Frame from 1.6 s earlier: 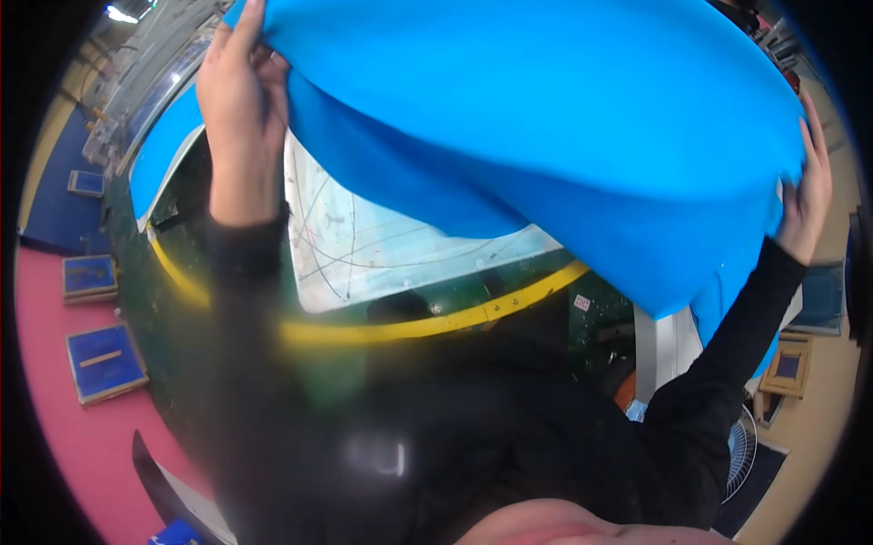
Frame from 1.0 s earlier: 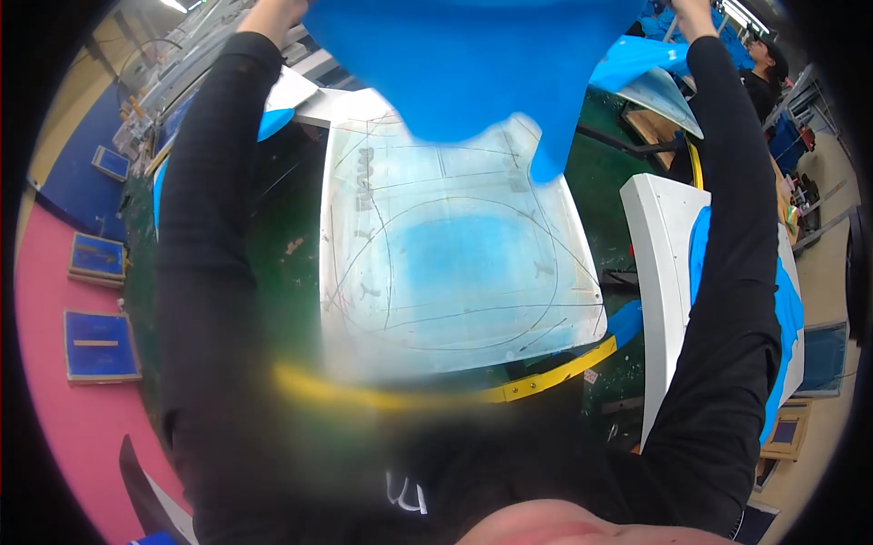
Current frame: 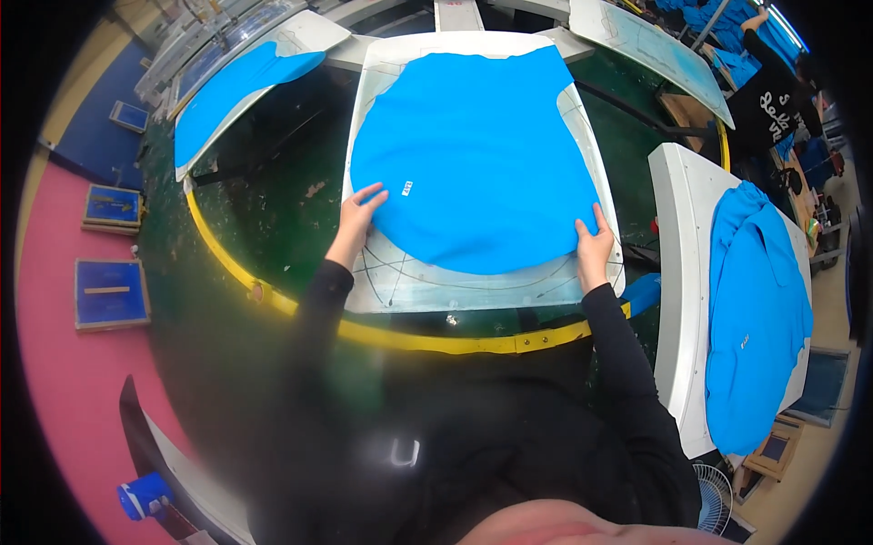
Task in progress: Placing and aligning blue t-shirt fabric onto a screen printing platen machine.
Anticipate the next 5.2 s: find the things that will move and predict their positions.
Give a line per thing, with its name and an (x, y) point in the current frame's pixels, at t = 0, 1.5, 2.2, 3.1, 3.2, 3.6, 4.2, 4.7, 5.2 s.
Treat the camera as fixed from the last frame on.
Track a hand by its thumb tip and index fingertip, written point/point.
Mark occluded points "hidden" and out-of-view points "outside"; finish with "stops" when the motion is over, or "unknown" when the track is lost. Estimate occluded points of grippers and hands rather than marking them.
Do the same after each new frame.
blue t-shirt fabric panel: (471, 163) (471, 183) (473, 192) (465, 197) (462, 195) (448, 197) (455, 193) (478, 187) (478, 187)
left hand: (387, 196)/(382, 182) (385, 281)/(353, 243) (398, 289)/(370, 263) (358, 183)/(343, 171) (361, 175)/(349, 167) (354, 163)/(347, 164) (394, 176)/(377, 145) (393, 292)/(350, 259) (515, 336)/(510, 281)
right hand: (577, 221)/(594, 204) (575, 286)/(598, 251) (564, 289)/(578, 264) (464, 130)/(464, 128) (436, 100)/(436, 96) (406, 77)/(406, 76) (405, 83)/(419, 63) (614, 185)/(639, 176) (709, 364)/(715, 359)

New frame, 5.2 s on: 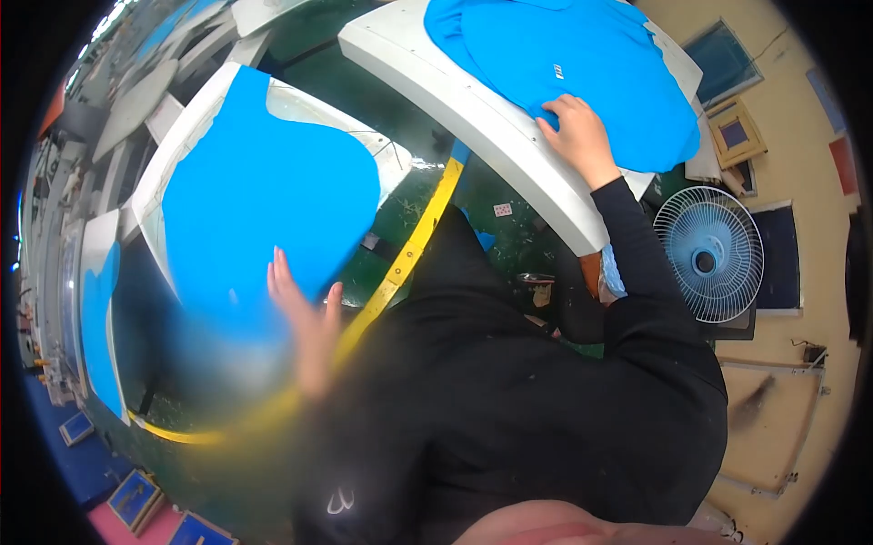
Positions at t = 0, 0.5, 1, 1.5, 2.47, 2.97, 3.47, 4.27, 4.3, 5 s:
blue t-shirt fabric panel: (587, 68) (580, 70) (568, 74) (515, 117) (334, 49) (267, 114) (207, 51) (269, 177) (270, 178) (276, 192)
left hand: (336, 283)/(281, 255) (352, 281)/(297, 246) (363, 222)/(326, 176) (474, 99)/(475, 111) unknown
right hand: (545, 118)/(548, 109) (544, 92)/(548, 91) (573, 19)/(572, 21) (467, 149)/(464, 143) unknown

